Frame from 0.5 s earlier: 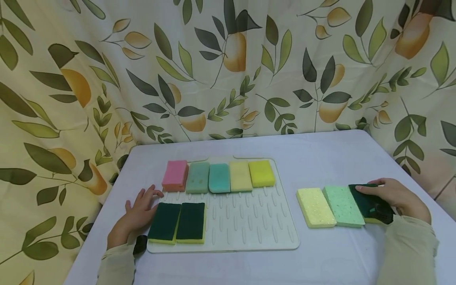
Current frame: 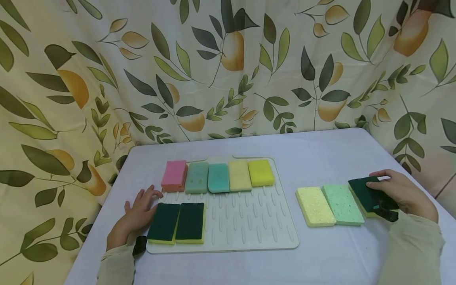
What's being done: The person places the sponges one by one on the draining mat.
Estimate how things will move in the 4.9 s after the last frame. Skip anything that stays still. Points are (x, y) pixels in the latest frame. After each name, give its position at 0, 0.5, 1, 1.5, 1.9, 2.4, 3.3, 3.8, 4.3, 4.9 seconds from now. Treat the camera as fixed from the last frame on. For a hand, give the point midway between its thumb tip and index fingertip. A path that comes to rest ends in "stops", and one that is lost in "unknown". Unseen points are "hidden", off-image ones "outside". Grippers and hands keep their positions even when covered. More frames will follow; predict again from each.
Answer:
dark green and yellow scouring sponge: (371, 196) (363, 176) (341, 170) (319, 167) (310, 167) (296, 170) (267, 177) (260, 181) (255, 184) (237, 198)
right hand: (379, 178) (370, 158) (349, 153) (329, 151) (319, 151) (307, 152) (280, 161) (273, 166) (267, 168) (250, 181)

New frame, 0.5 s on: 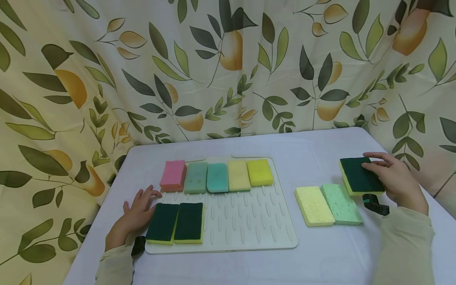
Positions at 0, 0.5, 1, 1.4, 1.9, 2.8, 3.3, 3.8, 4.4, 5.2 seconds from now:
dark green and yellow scouring sponge: (361, 176) (339, 170) (317, 167) (308, 167) (295, 170) (267, 177) (260, 181) (254, 184) (236, 199) (225, 211)
right hand: (369, 157) (348, 152) (328, 151) (318, 150) (305, 152) (279, 161) (272, 165) (266, 168) (248, 181) (236, 192)

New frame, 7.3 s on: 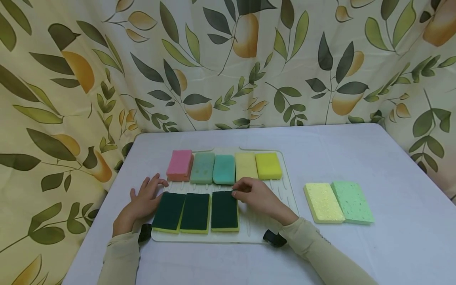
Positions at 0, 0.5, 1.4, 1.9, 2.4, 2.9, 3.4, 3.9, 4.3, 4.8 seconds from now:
right hand: (241, 192) (255, 182) (284, 168) (298, 162) (312, 160) (328, 162) (343, 166) (359, 174) (359, 177) (355, 187)

